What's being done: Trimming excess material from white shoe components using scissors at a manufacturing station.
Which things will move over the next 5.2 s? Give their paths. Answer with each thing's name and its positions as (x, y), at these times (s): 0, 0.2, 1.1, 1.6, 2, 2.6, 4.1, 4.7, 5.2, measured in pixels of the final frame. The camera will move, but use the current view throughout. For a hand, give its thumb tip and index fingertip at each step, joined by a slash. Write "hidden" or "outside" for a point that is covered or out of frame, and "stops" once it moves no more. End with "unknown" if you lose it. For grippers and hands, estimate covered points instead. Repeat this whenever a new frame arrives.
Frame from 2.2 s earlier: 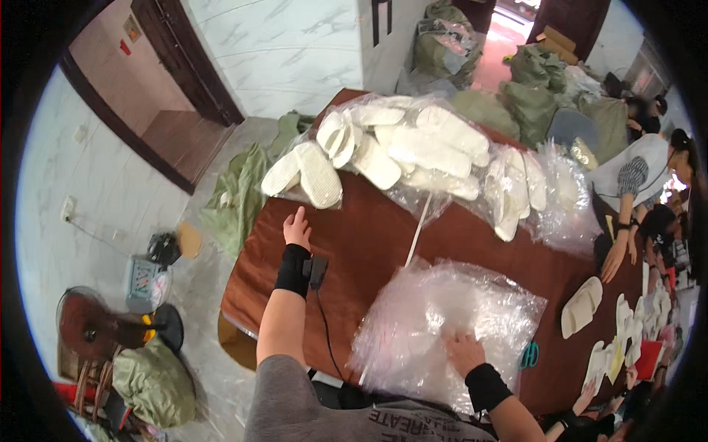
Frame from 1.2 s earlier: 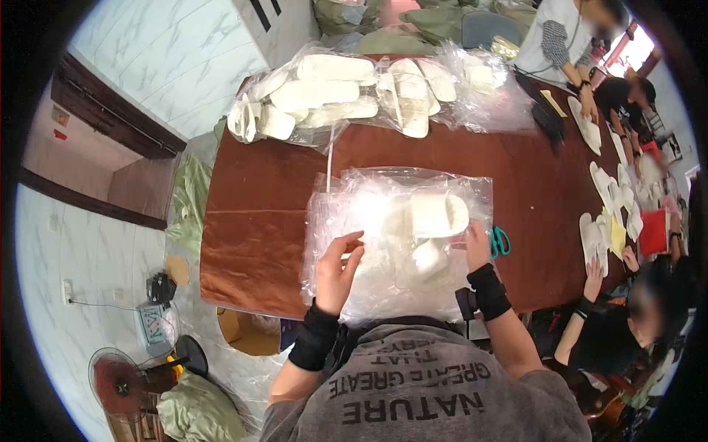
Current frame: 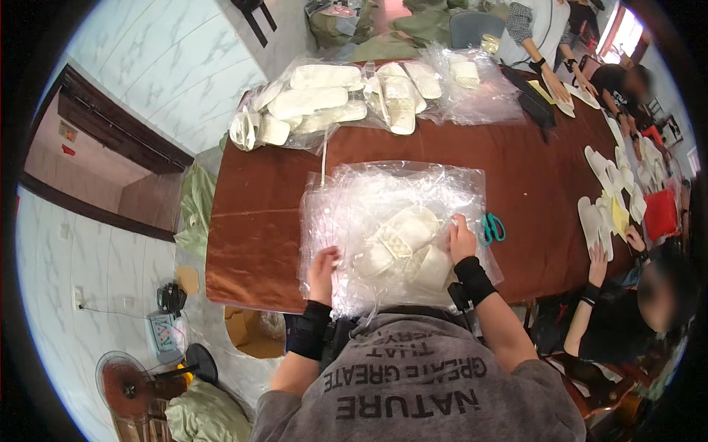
white slide slipper: (396, 240) (397, 240) (409, 236) (400, 247) (302, 262) (377, 221) (371, 229) stops
white slide slipper: (426, 272) (426, 271) (433, 270) (428, 277) (353, 279) (435, 232) (401, 247) stops
clear plastic slipper bag: (400, 250) (400, 249) (414, 242) (407, 251) (384, 255) (396, 243) stops
teal-handled scissors: (491, 227) (491, 227) (491, 227) (491, 227) (491, 227) (491, 227) (490, 222) (475, 245) (434, 279)
left hand: (330, 254)/(335, 251) (320, 265)/(330, 272) (381, 264)/(374, 242) (374, 265)/(369, 253) (287, 279)/(284, 272) (356, 246)/(356, 236) (402, 262)/(403, 253) (384, 243)/(384, 241) (390, 251)/(388, 249)
right hand: (449, 227)/(452, 219) (452, 227)/(453, 220) (447, 226)/(451, 222) (447, 226)/(448, 224) (449, 224)/(450, 223) (448, 228)/(447, 224) (489, 236)/(496, 222) (469, 252)/(463, 238) (435, 274)/(420, 285)

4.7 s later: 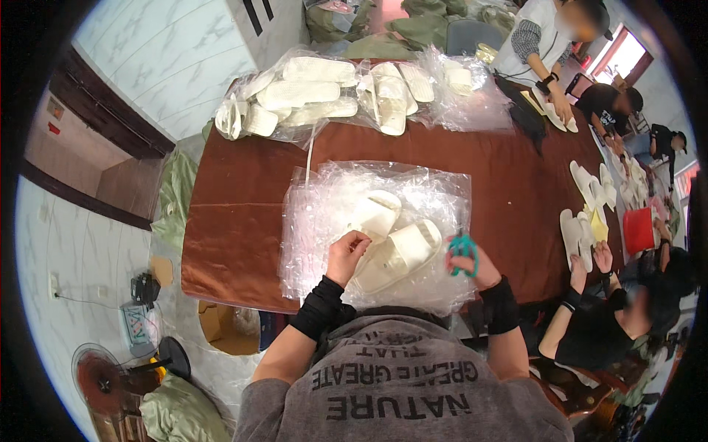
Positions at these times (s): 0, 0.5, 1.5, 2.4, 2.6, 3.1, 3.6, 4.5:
teal-handled scissors: (461, 250) (418, 282) (428, 256) (431, 265) (429, 264) (408, 277) (421, 261) (479, 247)
left hand: (368, 243)/(367, 241) (374, 252)/(372, 250) (304, 240)/(314, 243) (388, 267)/(388, 251) (381, 272)/(379, 264) (353, 263)/(349, 261) (321, 260)/(322, 265) (188, 327)/(192, 330)
right hand: (454, 257)/(448, 242) (419, 277)/(403, 287) (422, 261)/(417, 252) (426, 270)/(420, 263) (423, 269)/(417, 262) (407, 276)/(399, 282) (415, 269)/(411, 266) (490, 231)/(489, 215)

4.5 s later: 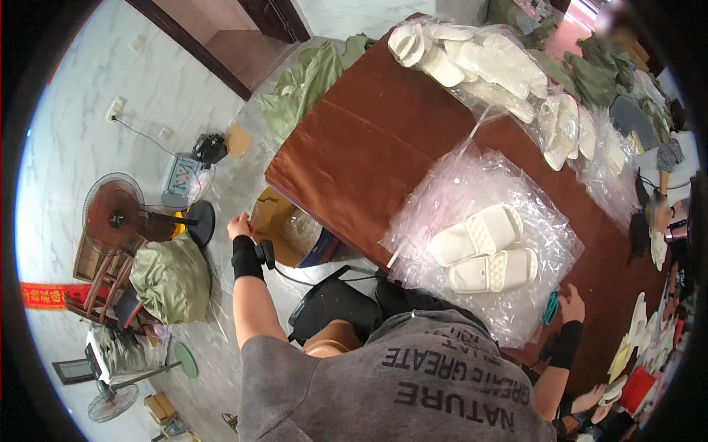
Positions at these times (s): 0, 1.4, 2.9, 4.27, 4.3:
white slide slipper: (493, 272) (443, 270) (625, 305) stops
clear plastic slipper bag: (559, 130) (559, 130) (559, 130) (487, 240) (486, 239)
left hand: (244, 213)/(246, 217) (427, 249)/(434, 229) (533, 176)/(541, 165) (411, 288)/(437, 287) (405, 289)/(429, 287)
right hand: (562, 299)/(569, 286) (454, 265)/(460, 260) (501, 269)/(512, 245) (501, 262)/(514, 239) (502, 262)/(515, 240)

